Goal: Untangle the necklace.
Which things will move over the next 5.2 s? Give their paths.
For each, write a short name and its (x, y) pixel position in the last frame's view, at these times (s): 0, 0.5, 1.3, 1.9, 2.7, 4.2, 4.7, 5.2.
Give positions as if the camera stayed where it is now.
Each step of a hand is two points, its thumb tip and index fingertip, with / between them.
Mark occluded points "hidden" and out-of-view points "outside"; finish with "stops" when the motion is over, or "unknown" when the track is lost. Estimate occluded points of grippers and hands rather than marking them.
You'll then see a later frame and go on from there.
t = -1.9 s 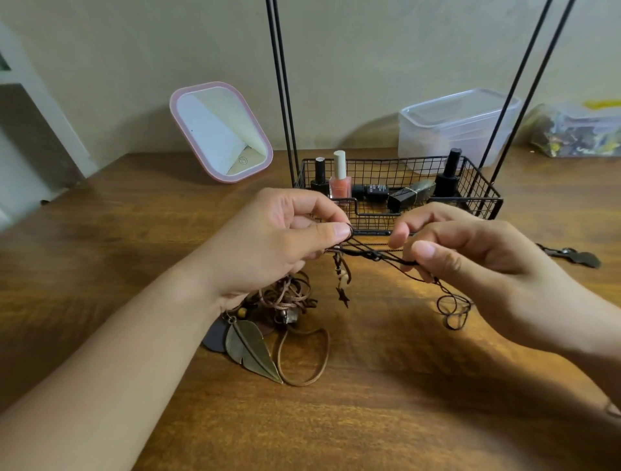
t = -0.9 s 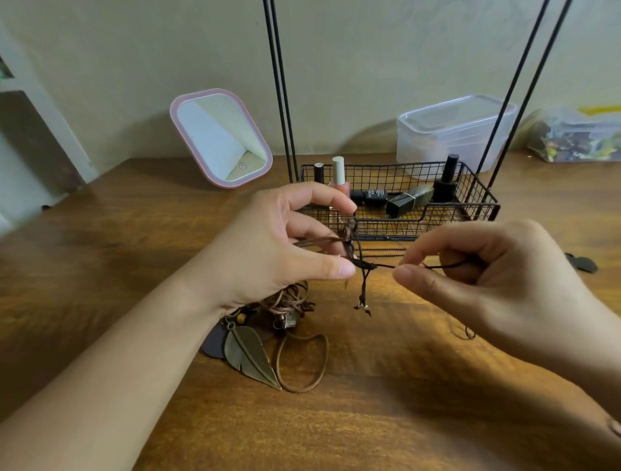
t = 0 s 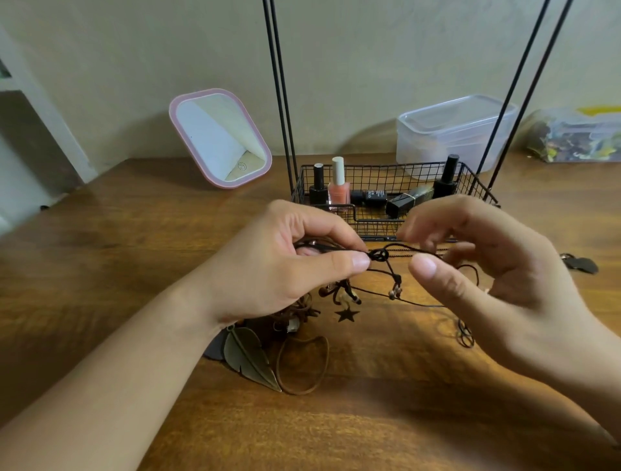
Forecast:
tangled bunch of cord necklaces with pendants: (376, 256) (381, 257) (381, 266) (381, 253) (388, 256) (388, 276) (383, 276) (380, 277)
left hand: (371, 260)/(373, 268) (377, 259)/(378, 271) (368, 254)/(374, 276) (364, 252)/(366, 269) (376, 244)/(379, 261) (385, 293)/(398, 269) (381, 288)/(392, 240) (386, 297)/(390, 244)
right hand: (414, 258)/(400, 247) (403, 261)/(397, 275) (384, 277)/(401, 268) (403, 251)/(399, 256) (442, 258)/(418, 231) (415, 261)/(406, 248) (389, 292)/(382, 279) (453, 221)/(447, 233)

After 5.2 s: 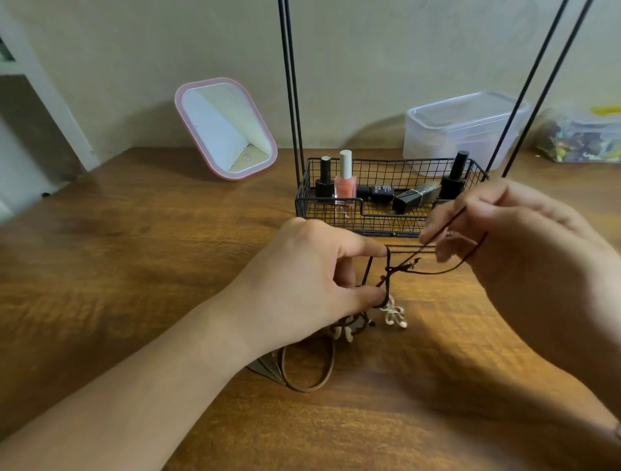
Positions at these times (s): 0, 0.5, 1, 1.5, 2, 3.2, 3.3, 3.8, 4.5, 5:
tangled bunch of cord necklaces with pendants: (390, 271) (396, 276) (393, 272) (400, 265) (396, 279) hidden hidden hidden (355, 267) (352, 269)
right hand: (469, 215)/(463, 228) (489, 206)/(511, 243) (502, 181)/(486, 221) unknown

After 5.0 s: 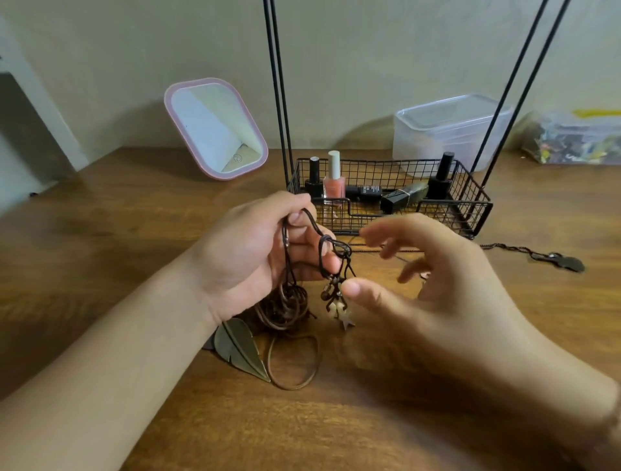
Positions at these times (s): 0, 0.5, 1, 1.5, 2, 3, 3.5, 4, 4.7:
tangled bunch of cord necklaces with pendants: (336, 267) (315, 274) (324, 281) (326, 285) (320, 287) (360, 261) (352, 255) (350, 261) (358, 255)
left hand: (312, 195)/(305, 219) (319, 192)/(314, 219) (329, 202)/(327, 227) (335, 206)/(336, 229) (327, 198)/(325, 232) (352, 253)/(355, 258) (345, 251)/(348, 259) (344, 263)/(341, 239) (347, 246)/(361, 235)
right hand: (345, 287)/(354, 236) (330, 324)/(318, 245) (365, 270)/(363, 283) (350, 274)/(342, 275) (312, 337)/(333, 300) (390, 237)/(376, 238) (369, 265)/(360, 273) (399, 230)/(388, 266) (399, 230)/(389, 262)

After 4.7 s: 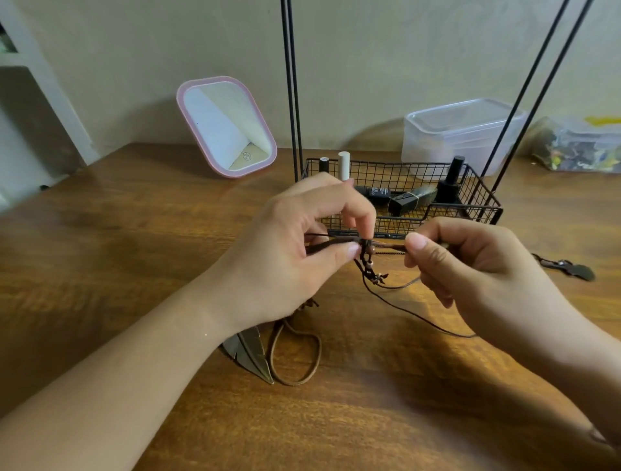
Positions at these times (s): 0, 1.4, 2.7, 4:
tangled bunch of cord necklaces with pendants: (368, 256) (387, 256) (388, 239) (382, 241)
left hand: (357, 247)/(373, 236) (370, 242)/(380, 246) (348, 223)/(364, 234) (358, 233)/(379, 246)
right hand: (411, 232)/(399, 264) (400, 241)/(387, 240) (416, 231)/(407, 232) (400, 243)/(400, 232)

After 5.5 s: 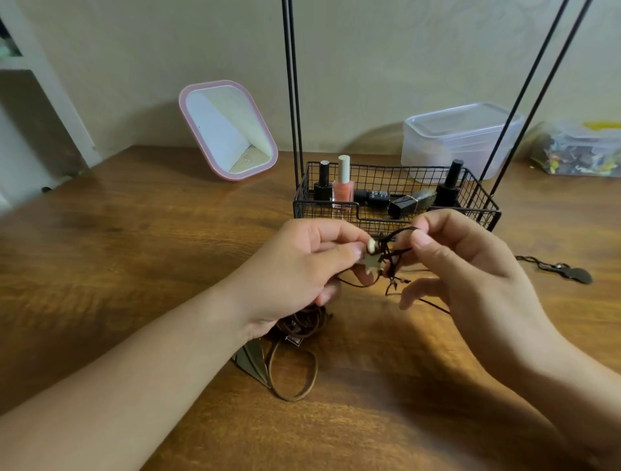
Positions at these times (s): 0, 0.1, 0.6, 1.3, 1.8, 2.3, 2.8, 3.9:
tangled bunch of cord necklaces with pendants: (382, 256) (389, 264) (394, 256) (401, 265) (388, 252) (390, 252) (384, 262) (394, 267)
left hand: (356, 249)/(373, 255) (365, 256)/(382, 265) (383, 277)/(381, 275) (394, 282)/(371, 294) (369, 259)/(385, 280) (367, 248)/(374, 276) (362, 249)/(353, 282) (379, 272)/(377, 291)
right hand: (416, 232)/(407, 244) (414, 233)/(404, 244) (436, 221)/(434, 233) (429, 229)/(424, 262) (438, 234)/(411, 247) (417, 246)/(411, 253) (411, 257)/(402, 266) (420, 252)/(413, 267)

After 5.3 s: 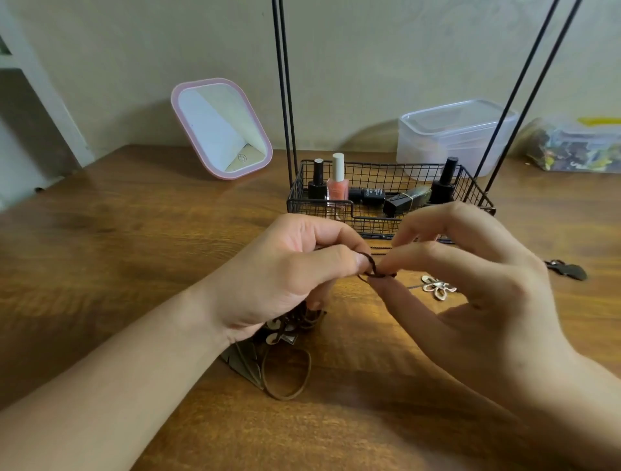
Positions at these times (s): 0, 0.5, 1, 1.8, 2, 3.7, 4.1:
tangled bunch of cord necklaces with pendants: (374, 270) (347, 249) (366, 262) (378, 285) (379, 288) (357, 254) (374, 261)
left hand: (370, 270)/(375, 278) (321, 222)/(323, 230) (342, 231)/(345, 256) (367, 260)/(369, 284) (362, 264)/(355, 290) (374, 268)/(378, 241) (367, 268)/(374, 276)
right hand: (374, 272)/(380, 267) (381, 305)/(395, 302) (461, 232)/(472, 294) (390, 285)/(381, 285) (393, 288)/(388, 289) unknown

